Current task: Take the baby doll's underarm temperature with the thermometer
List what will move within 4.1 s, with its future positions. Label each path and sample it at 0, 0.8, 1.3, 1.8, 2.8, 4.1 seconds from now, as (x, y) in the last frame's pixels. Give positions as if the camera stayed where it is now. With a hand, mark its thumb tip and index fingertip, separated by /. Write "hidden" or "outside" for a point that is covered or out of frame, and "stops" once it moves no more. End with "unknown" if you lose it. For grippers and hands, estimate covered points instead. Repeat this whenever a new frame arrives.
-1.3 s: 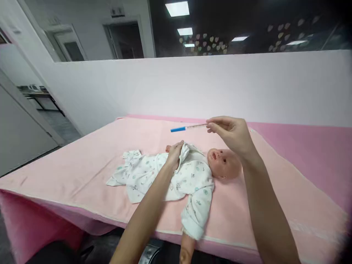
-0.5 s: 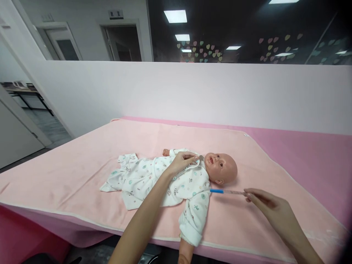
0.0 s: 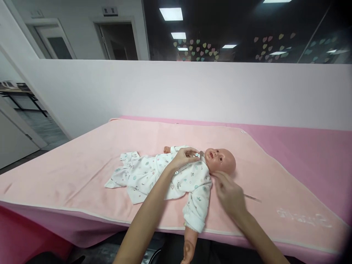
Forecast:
right hand: (218, 179)/(213, 174) (202, 162)/(199, 157) (202, 163)/(199, 156) (200, 162)/(200, 156) (200, 162)/(201, 157) (199, 164)/(198, 163)

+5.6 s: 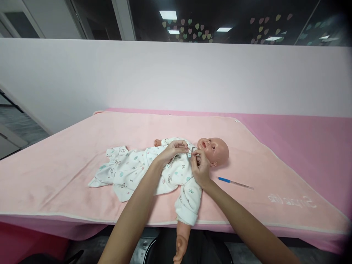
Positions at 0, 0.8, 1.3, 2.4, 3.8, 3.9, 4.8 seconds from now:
left hand: (189, 151)/(187, 149) (188, 160)/(190, 156) (180, 161)/(173, 160) (181, 162)/(186, 148) (181, 163)/(185, 150) (180, 164)/(185, 150) (183, 158)/(187, 152)
right hand: (193, 156)/(192, 156) (193, 155)/(193, 153) (194, 154)/(195, 153) (186, 157)/(183, 152) (186, 157)/(183, 156) stops

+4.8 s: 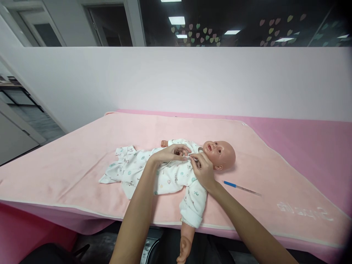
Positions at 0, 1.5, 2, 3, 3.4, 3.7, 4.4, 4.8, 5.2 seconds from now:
left hand: (188, 160)/(193, 154) (188, 160)/(185, 156) (174, 166)/(177, 160) (171, 158)/(175, 154) (169, 168)/(175, 158) (170, 166)/(175, 157) (168, 168)/(179, 150) (167, 170)/(178, 156) (168, 166)/(175, 159)
right hand: (193, 159)/(190, 158) (194, 158)/(190, 158) (195, 158)/(191, 158) (173, 166)/(172, 165) (173, 161)/(172, 161) stops

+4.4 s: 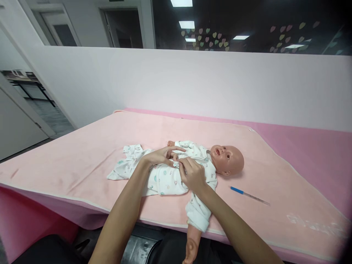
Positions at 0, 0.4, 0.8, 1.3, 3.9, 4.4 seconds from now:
left hand: (175, 168)/(186, 152) (175, 170)/(186, 158) (176, 166)/(182, 160) (177, 164)/(176, 163) (211, 169)/(211, 158) (209, 162)/(210, 160)
right hand: (182, 165)/(178, 163) (183, 163)/(179, 162) (183, 163)/(180, 161) (185, 162)/(182, 160) (261, 208)/(254, 202) (263, 181)/(261, 202)

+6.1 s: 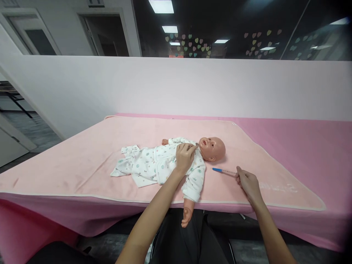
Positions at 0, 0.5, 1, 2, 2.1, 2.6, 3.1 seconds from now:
left hand: (195, 149)/(198, 147) (194, 148)/(194, 148) (193, 149)/(194, 149) (180, 148)/(181, 148) (184, 153)/(186, 151) (182, 154)/(184, 154) (183, 153)/(183, 153)
right hand: (239, 167)/(236, 178) (207, 155)/(201, 147) (196, 152)/(192, 144) (199, 148)/(197, 145) (199, 148)/(197, 144) (200, 149)/(197, 144) (189, 155)/(185, 151)

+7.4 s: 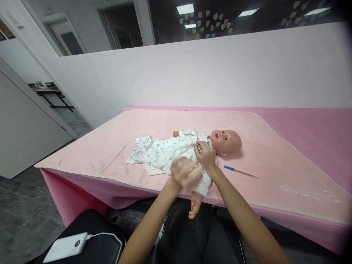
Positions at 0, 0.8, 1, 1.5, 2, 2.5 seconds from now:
left hand: (193, 158)/(193, 151) (180, 153)/(183, 149) (182, 154)/(183, 148) (181, 153)/(183, 150) (167, 148)/(171, 145) (200, 141)/(203, 138)

